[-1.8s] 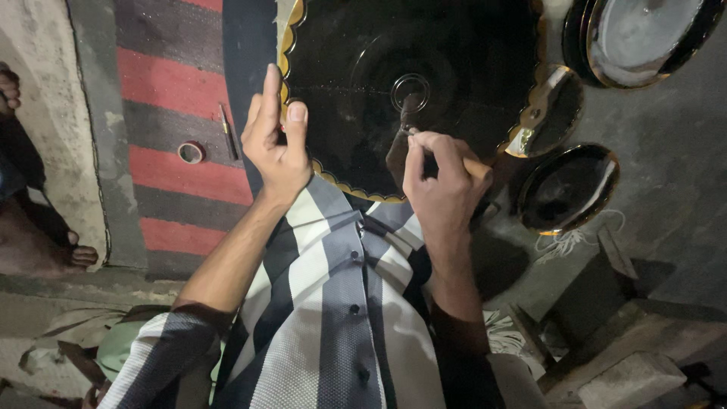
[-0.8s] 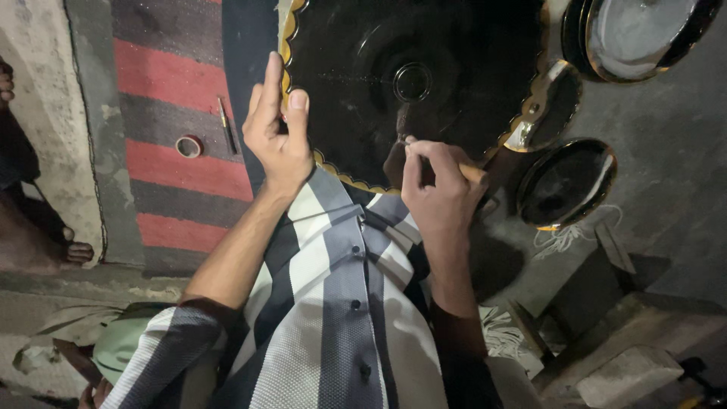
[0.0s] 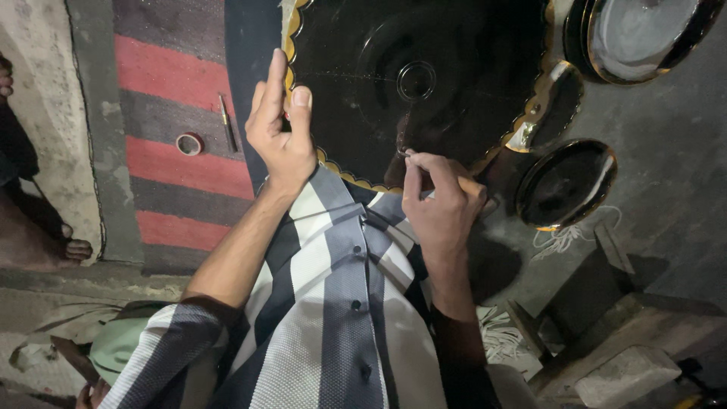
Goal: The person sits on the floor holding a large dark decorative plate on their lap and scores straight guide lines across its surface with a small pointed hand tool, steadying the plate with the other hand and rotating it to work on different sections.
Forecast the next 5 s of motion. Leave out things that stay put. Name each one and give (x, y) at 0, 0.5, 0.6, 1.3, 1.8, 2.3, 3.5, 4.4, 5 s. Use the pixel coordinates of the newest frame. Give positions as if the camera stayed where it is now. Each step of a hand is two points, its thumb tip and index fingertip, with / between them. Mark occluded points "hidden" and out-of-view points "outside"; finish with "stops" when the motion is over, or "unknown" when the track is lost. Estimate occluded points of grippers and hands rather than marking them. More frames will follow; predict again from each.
pointed scribing tool with wooden handle: (444, 173) (443, 181) (442, 184) (440, 194) (440, 200) (485, 188) (539, 146) (461, 133) (458, 133)
left hand: (306, 77)/(275, 34) (303, 77)/(274, 34) (303, 78)/(274, 33) (304, 80)/(275, 35) (304, 79)/(274, 37) (292, 38)/(279, 46) (311, 72)/(269, 5) (314, 65)/(290, 5) (311, 66)/(287, 7)
right hand: (410, 157)/(412, 155) (409, 167)/(409, 164) (407, 174)/(408, 172) (405, 180)/(407, 179) (406, 193)/(407, 191) (463, 178)/(470, 174) (523, 121)/(540, 130) (430, 111)/(434, 111) (430, 109)/(431, 111)

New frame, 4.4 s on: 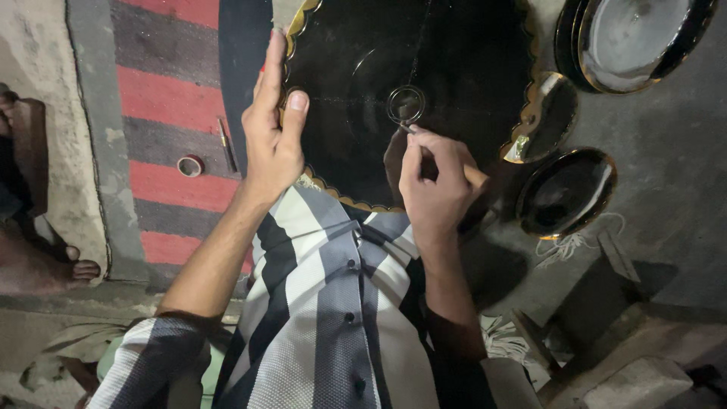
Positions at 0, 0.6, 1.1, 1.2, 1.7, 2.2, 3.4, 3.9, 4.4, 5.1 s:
pointed scribing tool with wooden handle: (445, 155) (443, 155) (444, 153) (445, 155) (442, 164) (441, 172) (435, 190) (432, 198) (432, 207) (431, 217)
right hand: (414, 134)/(418, 135) (414, 131)/(415, 134) (413, 132)/(414, 136) (413, 136)/(413, 139) (407, 150)/(409, 148) (405, 156)/(408, 157) (401, 177)/(401, 177) (399, 188)/(398, 186) (398, 196)/(399, 196) (398, 203)/(399, 204)

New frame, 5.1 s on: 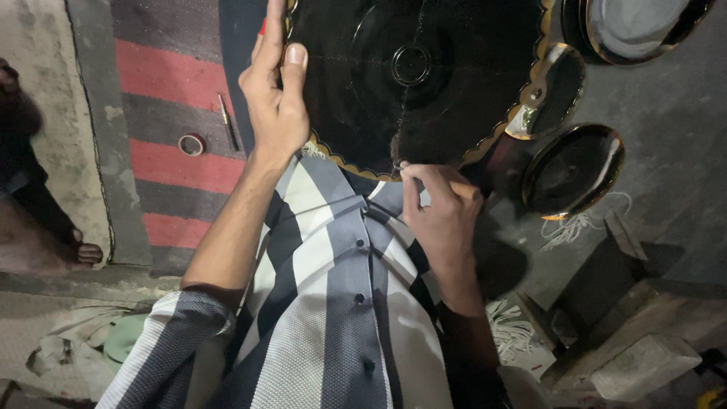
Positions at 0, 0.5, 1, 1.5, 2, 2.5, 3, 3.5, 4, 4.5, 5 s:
large black plate with scalloped gold rim: (411, 62) (411, 60) (412, 44) (417, 42) (416, 47) (415, 42) outside outside outside outside outside
pointed scribing tool with wooden handle: (442, 182) (440, 188) (405, 50) (358, 89) (432, 126) outside outside outside outside outside outside
left hand: (298, 46)/outside (299, 41)/outside (305, 71)/(277, 27) (293, 62)/(278, 27) (290, 58)/(280, 23) (296, 60)/(277, 24) outside outside outside outside outside
right hand: (407, 169)/(409, 169) (408, 183)/(409, 181) (378, 86)/(375, 80) (330, 131)/(323, 124) (394, 126)/(397, 124) outside outside outside outside outside outside

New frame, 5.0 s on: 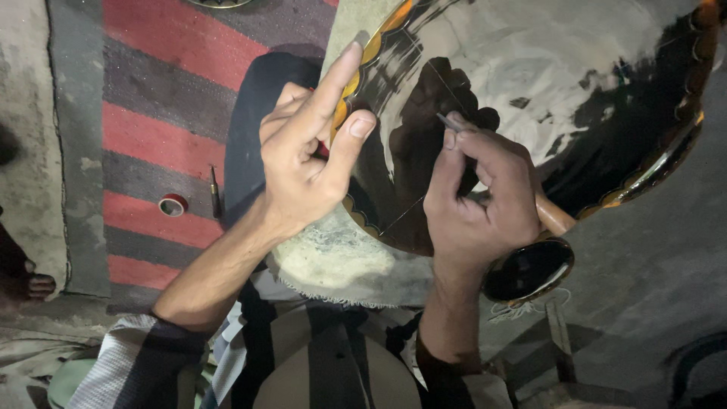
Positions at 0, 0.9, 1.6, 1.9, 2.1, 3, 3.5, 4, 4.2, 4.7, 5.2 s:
large black plate with scalloped gold rim: (520, 108) (512, 99) (510, 103) (510, 108) (508, 109) (515, 121) (515, 115) (513, 113) (516, 115) (518, 117) (509, 121)
pointed scribing tool with wooden handle: (505, 173) (498, 175) (507, 170) (508, 166) (521, 156) (513, 174) (517, 161) (524, 158) (525, 159) (532, 151) (501, 182)
left hand: (370, 118)/(350, 54) (374, 115)/(350, 54) (374, 118)/(352, 55) (373, 113)/(354, 49) (377, 93)/(367, 41) (371, 140)/(335, 80) (371, 139)/(339, 74) stops
right hand: (454, 127)/(463, 131) (439, 131)/(444, 139) (438, 148)/(443, 155) (437, 156)/(442, 160) (449, 148)/(453, 149) (463, 140)/(475, 138) (464, 120)/(478, 122) (463, 119)/(468, 125) (460, 125)/(463, 133) (464, 130)/(470, 131) (452, 146)/(466, 145)

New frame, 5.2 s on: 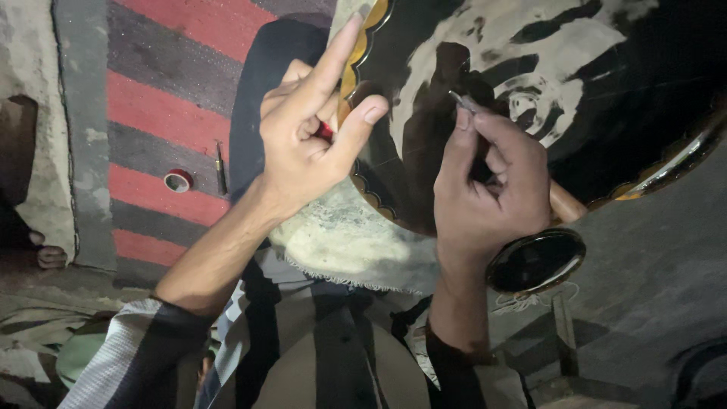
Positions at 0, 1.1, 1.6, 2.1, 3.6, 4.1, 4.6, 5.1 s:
large black plate with scalloped gold rim: (532, 85) (532, 89) (536, 95) (538, 102) (527, 82) (533, 87) (531, 83) (539, 81)
pointed scribing tool with wooden handle: (518, 155) (517, 153) (527, 151) (527, 167) outside (673, 191) (620, 166) (595, 108)
right hand: (466, 116)/(483, 114) (453, 125)/(458, 125) (453, 127)/(456, 128) (454, 134)/(459, 140) outside (664, 177)/(679, 177) (586, 120)/(607, 119) (552, 75)/(575, 76)

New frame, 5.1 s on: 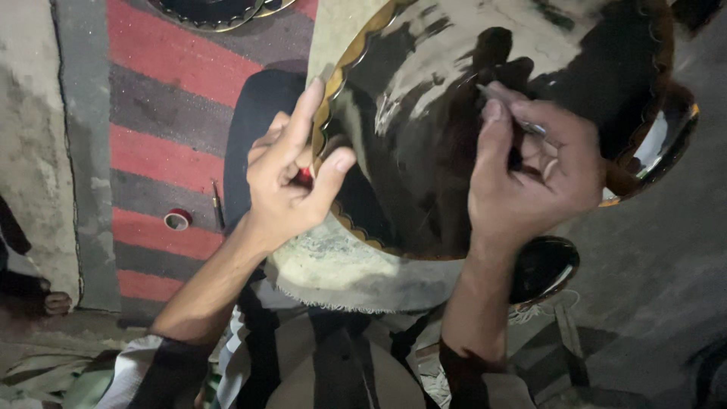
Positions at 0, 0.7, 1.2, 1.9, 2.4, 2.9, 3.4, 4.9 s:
large black plate with scalloped gold rim: (488, 114) (492, 115) (495, 115) (494, 119) (491, 120) (491, 122) (488, 128) (475, 123)
pointed scribing tool with wooden handle: (541, 134) (517, 150) (515, 152) (515, 159) (484, 176) (598, 111) (496, 183) (488, 176)
left hand: (351, 149)/(312, 78) (355, 147)/(320, 79) (360, 143)/(326, 77) (356, 146)/(319, 79) (358, 145)/(320, 78) (359, 136)/(323, 69) (363, 146)/(320, 84) (364, 142)/(326, 88)
right hand: (500, 108)/(520, 107) (459, 118)/(469, 118) (453, 116)/(460, 120) (466, 130)/(482, 122) (443, 143)/(460, 146) (518, 125)/(528, 124) (443, 156)/(454, 156) (436, 144)/(449, 144)

